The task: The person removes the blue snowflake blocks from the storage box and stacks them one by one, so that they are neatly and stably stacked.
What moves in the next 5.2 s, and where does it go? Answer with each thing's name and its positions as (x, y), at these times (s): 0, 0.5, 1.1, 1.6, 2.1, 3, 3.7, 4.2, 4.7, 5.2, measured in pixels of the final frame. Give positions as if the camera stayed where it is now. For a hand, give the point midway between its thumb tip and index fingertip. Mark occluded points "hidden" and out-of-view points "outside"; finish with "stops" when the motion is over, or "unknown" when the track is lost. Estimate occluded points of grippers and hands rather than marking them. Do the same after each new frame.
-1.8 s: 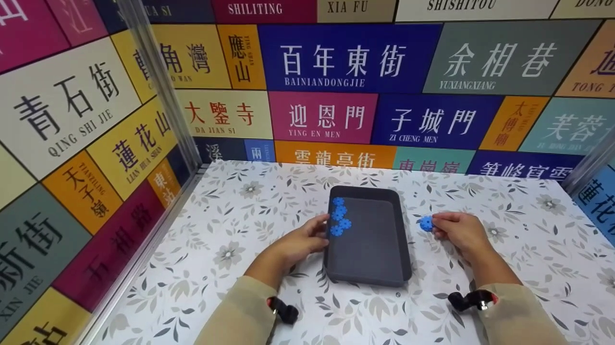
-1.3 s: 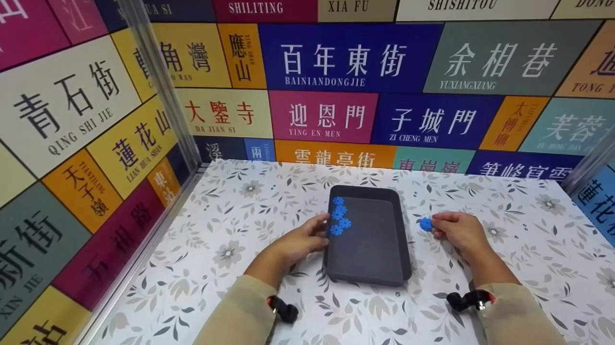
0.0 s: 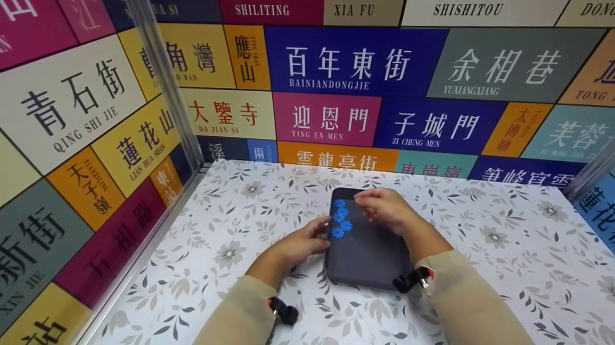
blue snowflake block: (346, 226) (346, 226) (344, 225) (347, 221) (353, 203) (434, 218) (428, 227) stops
right hand: (361, 195) (353, 204) (353, 219) (354, 219) (361, 195) (441, 209) (439, 217) (433, 209) (390, 192) (361, 188)

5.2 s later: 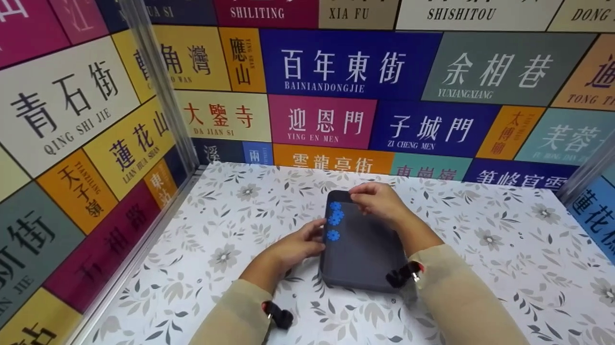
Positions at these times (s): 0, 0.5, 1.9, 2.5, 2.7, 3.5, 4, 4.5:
blue snowflake block: (332, 235) (332, 235) (334, 229) (345, 198) (357, 195) (418, 217) (424, 228) (424, 230)
right hand: (357, 190) (344, 202) (342, 221) (355, 190) (367, 187) (428, 209) (435, 219) (432, 211)

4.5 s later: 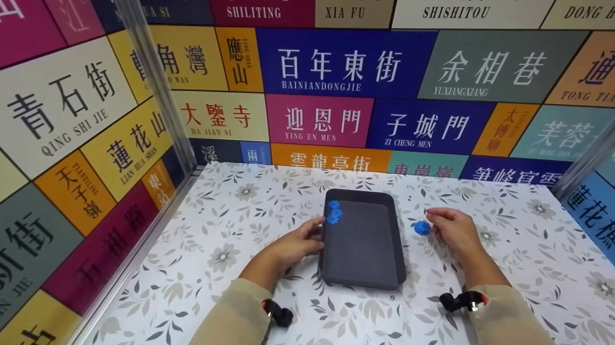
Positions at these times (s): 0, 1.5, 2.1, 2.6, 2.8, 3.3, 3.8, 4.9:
blue snowflake block: (332, 218) (332, 218) (331, 218) (334, 216) (335, 206) (364, 186) (417, 208) (422, 225)
right hand: (430, 208) (341, 201) (339, 214) (342, 206) (343, 196) (373, 178) (425, 199) (434, 216)

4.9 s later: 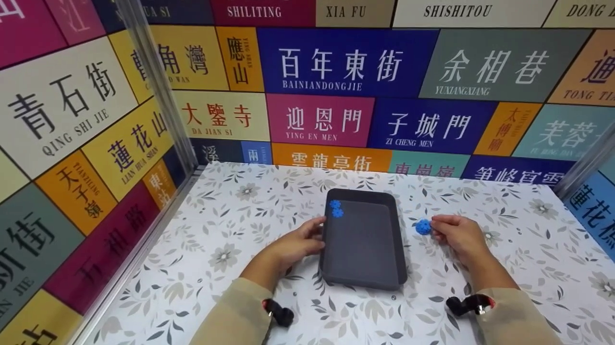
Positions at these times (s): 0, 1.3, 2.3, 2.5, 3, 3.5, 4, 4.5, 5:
blue snowflake block: (337, 213) (337, 213) (335, 211) (335, 211) (339, 211) (341, 200) (369, 178) (429, 202) (429, 217)
right hand: (436, 216) (356, 180) (344, 205) (344, 207) (345, 208) (349, 190) (379, 169) (436, 193) (440, 207)

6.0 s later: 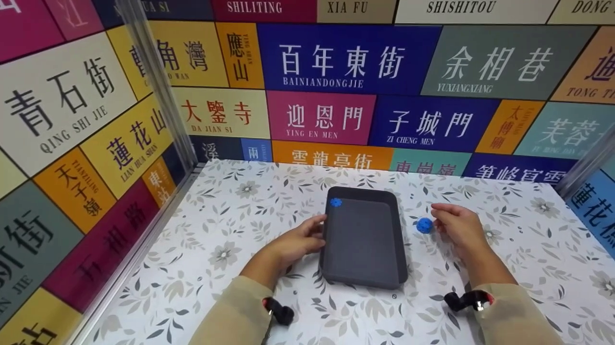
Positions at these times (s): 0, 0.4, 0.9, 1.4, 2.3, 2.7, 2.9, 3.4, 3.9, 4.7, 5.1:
blue snowflake block: (335, 202) (335, 202) (335, 202) (335, 202) (335, 206) (337, 204) (337, 203) (339, 191) (358, 177) (429, 212) (426, 220)
right hand: (435, 204) (402, 188) (363, 174) (355, 180) (342, 200) (343, 200) (343, 199) (349, 181) (369, 169) (438, 204) (438, 211)

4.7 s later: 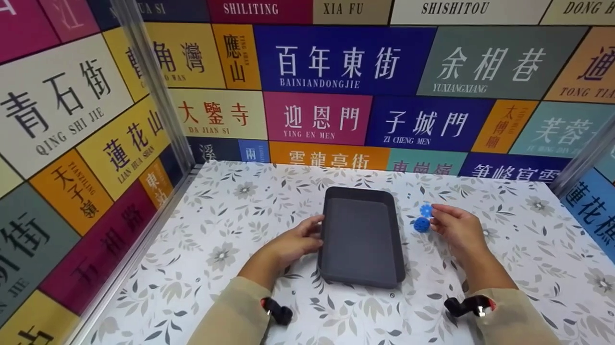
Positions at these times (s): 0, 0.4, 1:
blue snowflake block: (426, 211) (423, 219) (422, 223)

